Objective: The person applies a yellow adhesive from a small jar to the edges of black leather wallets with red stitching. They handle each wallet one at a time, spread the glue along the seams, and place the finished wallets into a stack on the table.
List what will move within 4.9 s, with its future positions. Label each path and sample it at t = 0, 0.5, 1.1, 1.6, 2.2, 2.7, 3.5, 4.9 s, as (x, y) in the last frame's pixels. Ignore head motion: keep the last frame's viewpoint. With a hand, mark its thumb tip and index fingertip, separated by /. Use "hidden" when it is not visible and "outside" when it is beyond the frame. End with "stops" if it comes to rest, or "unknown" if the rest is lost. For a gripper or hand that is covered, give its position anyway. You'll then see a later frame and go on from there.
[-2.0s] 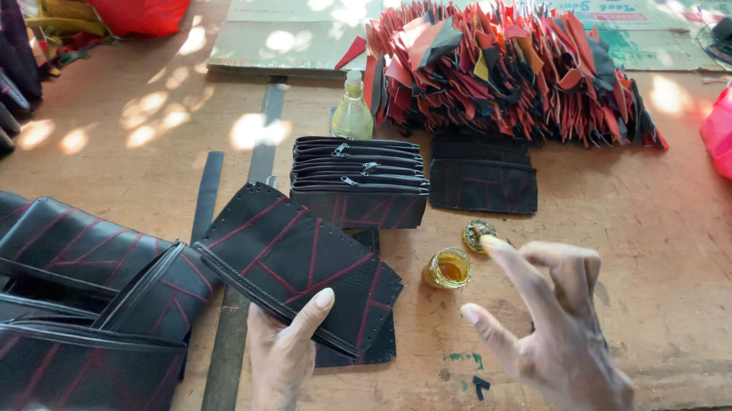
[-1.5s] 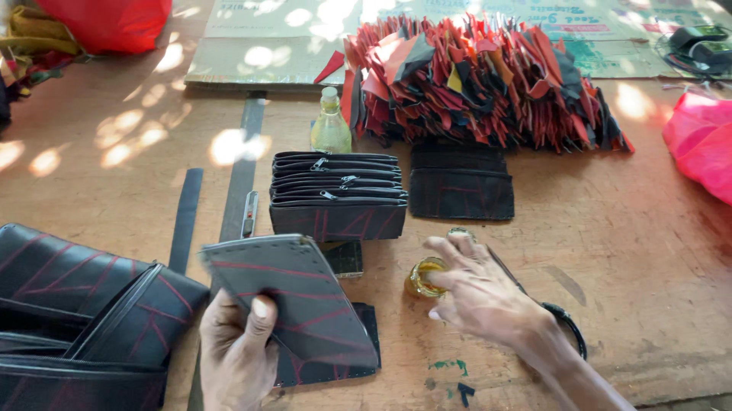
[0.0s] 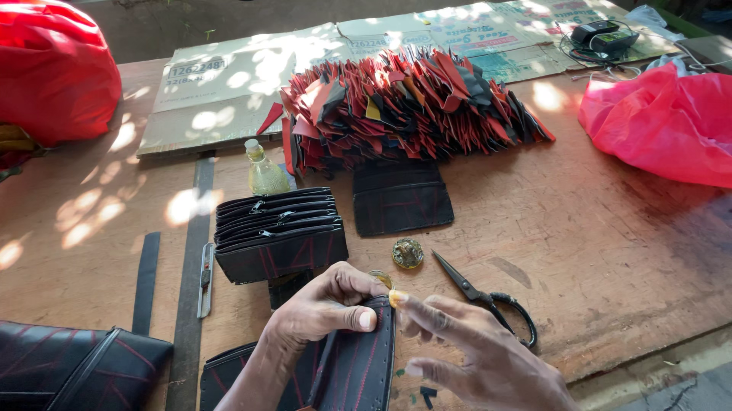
black leather wallet with red stitching: (352, 363) (352, 360) (350, 360) (340, 357) (312, 337) (311, 337) (322, 344) (319, 345)
left hand: (375, 322)/(393, 307) (372, 327)/(392, 308) (370, 327)/(387, 311) (354, 322)/(373, 303) (296, 305)/(317, 285) (299, 307)/(321, 293) (326, 313)/(347, 290) (331, 308)/(350, 286)
right hand: (413, 379)/(397, 300) (428, 328)/(424, 282) (405, 361)/(389, 302) (397, 385)/(379, 320) (418, 324)/(398, 268) (405, 325)/(379, 291) (419, 405)/(388, 291) (384, 356)/(356, 321)

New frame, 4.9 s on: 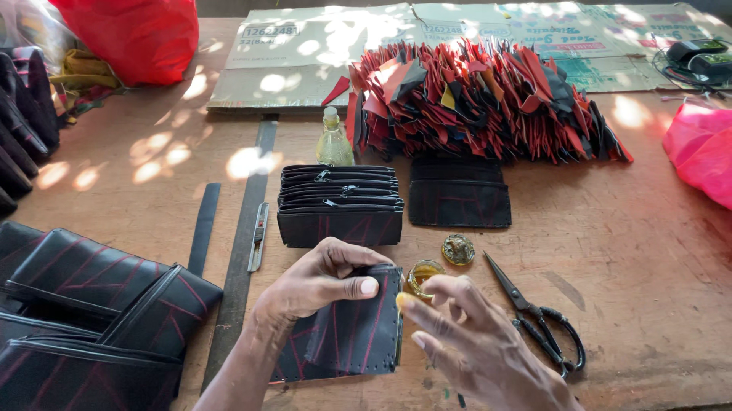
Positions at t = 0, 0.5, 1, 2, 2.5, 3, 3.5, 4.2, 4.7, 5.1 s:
black leather wallet with red stitching: (357, 320) (345, 336) (345, 335) (338, 321) (332, 310) (308, 311) (309, 305) (313, 301) (308, 294) (305, 285)
left hand: (375, 287)/(394, 270) (390, 313)/(400, 296) (392, 309)/(403, 289) (388, 297)/(396, 279) (382, 285)/(390, 261) (339, 354)/(363, 310) (351, 371)/(369, 319) (358, 374)/(375, 322) (356, 360)/(374, 304) (351, 346)/(372, 294)
right hand: (415, 344)/(398, 304) (453, 322)/(419, 293) (452, 332)/(430, 292) (447, 359)/(417, 314) (458, 352)/(435, 343) (448, 315)/(441, 287) (431, 387)/(417, 282) (424, 373)/(419, 272) (432, 369)/(416, 292) (436, 370)/(407, 330)

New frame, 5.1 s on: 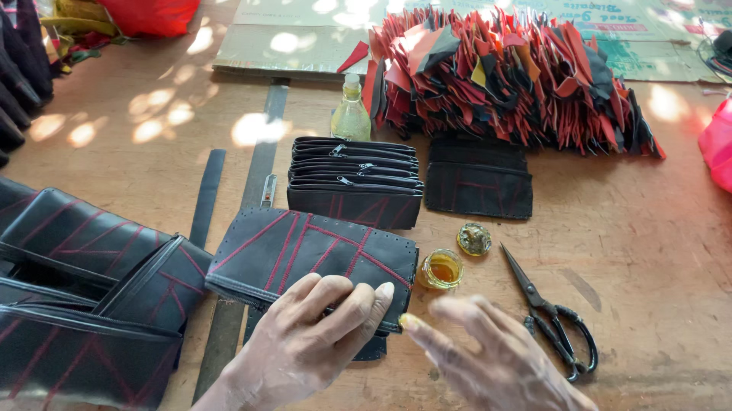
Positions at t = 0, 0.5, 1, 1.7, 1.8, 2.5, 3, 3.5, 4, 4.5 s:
black leather wallet with red stitching: (313, 268) (310, 266) (316, 324) (349, 331) (352, 333) (362, 328) (359, 322) (356, 323) (349, 324) (350, 333)
left hand: (359, 334)/(385, 284) (361, 323)/(387, 276) (291, 310)/(305, 275) (330, 352)/(353, 302) (332, 358)/(356, 307) (341, 354)/(368, 305) (343, 344)/(370, 299) (341, 346)/(367, 299) (330, 348)/(357, 302) (333, 369)/(356, 309)
right hand: (440, 361)/(416, 320) (437, 364)/(421, 338) (453, 308)/(437, 268) (538, 297)/(601, 219) (473, 350)/(507, 260) (415, 371)/(404, 285) (408, 351)/(396, 285) (404, 348)/(401, 286) (384, 389)/(371, 348) (402, 317)/(419, 230)

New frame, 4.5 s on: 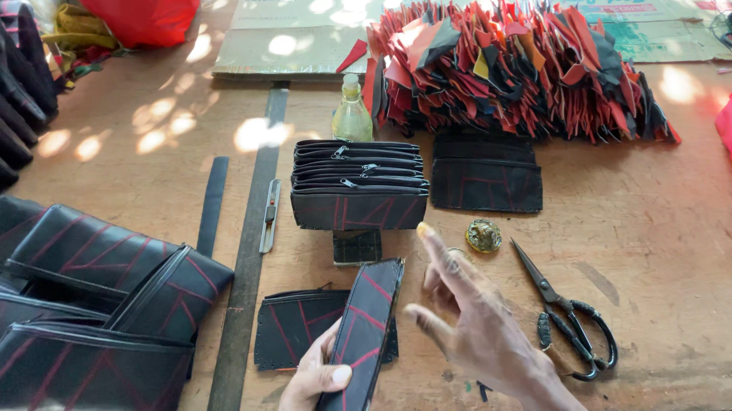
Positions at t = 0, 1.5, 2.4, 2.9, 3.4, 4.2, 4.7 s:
black leather wallet with red stitching: (361, 336) (355, 305) (358, 287) (357, 290) (362, 303) (366, 329) (364, 324)
left hand: (346, 373)/(367, 310) (347, 346)/(358, 292) (354, 322)/(360, 278) (357, 324)/(361, 277) (356, 339)/(367, 287) (347, 384)/(340, 285) (346, 379)/(335, 286)
right hand: (413, 318)/(426, 230) (545, 312)/(594, 251) (399, 388)/(393, 337) (403, 380)/(377, 361) (407, 376)/(386, 352) (457, 307)/(442, 256) (464, 308)/(447, 275)

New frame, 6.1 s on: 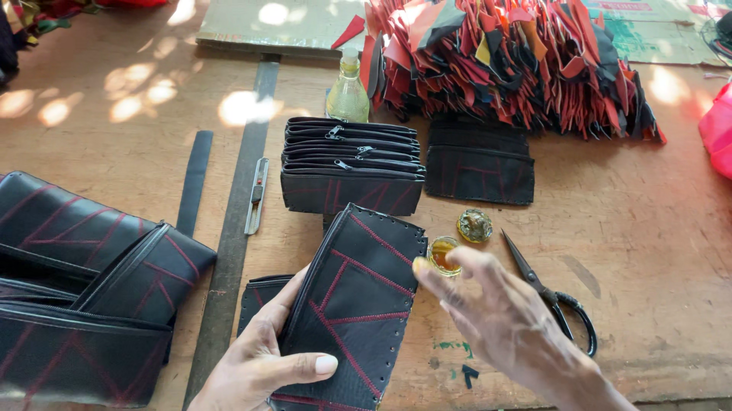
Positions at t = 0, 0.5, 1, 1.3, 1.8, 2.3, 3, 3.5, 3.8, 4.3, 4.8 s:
black leather wallet with red stitching: (349, 308) (348, 302) (351, 300) (350, 295) (343, 283) (347, 283) (346, 279) (340, 263) (342, 260) (308, 253) (291, 330)
left hand: (332, 360)/(329, 264) (333, 349)/(326, 257) (336, 345)/(328, 251) (337, 333)/(327, 242) (334, 322)/(322, 233) (338, 325)/(323, 236) (338, 321)/(322, 231) (336, 304)/(312, 217) (341, 301)/(314, 209) (285, 269)/(275, 224) (288, 353)/(287, 325)
right hand: (453, 309)/(422, 265) (448, 326)/(408, 305) (450, 330)/(418, 282) (444, 378)/(411, 335) (478, 300)/(471, 263) (430, 355)/(412, 273) (427, 379)/(392, 314) (428, 380)/(393, 358) (429, 360)/(396, 322) (469, 316)/(460, 267) (455, 295)/(440, 260)

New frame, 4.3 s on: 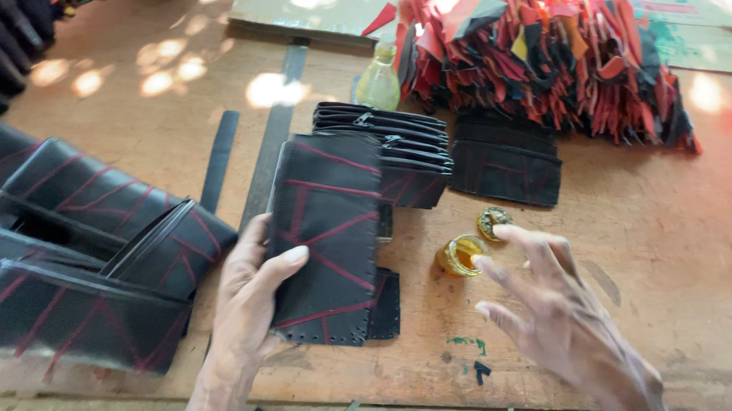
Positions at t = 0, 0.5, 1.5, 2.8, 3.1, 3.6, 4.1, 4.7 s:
black leather wallet with red stitching: (327, 240) (306, 314) (335, 317) (335, 301) (332, 295) (337, 277) (333, 276) (339, 271)
left hand: (304, 253)/(296, 209) (302, 336)/(303, 309) (335, 352)/(327, 333) (342, 331)/(338, 307) (344, 325)/(340, 289) (352, 289)/(346, 257) stops
right hand: (482, 314)/(477, 265) (469, 293)/(456, 257) (439, 392)/(423, 294) (428, 374)/(431, 283) (411, 378)/(396, 306) (419, 359)/(408, 310) (476, 304)/(476, 262) outside/(397, 330)

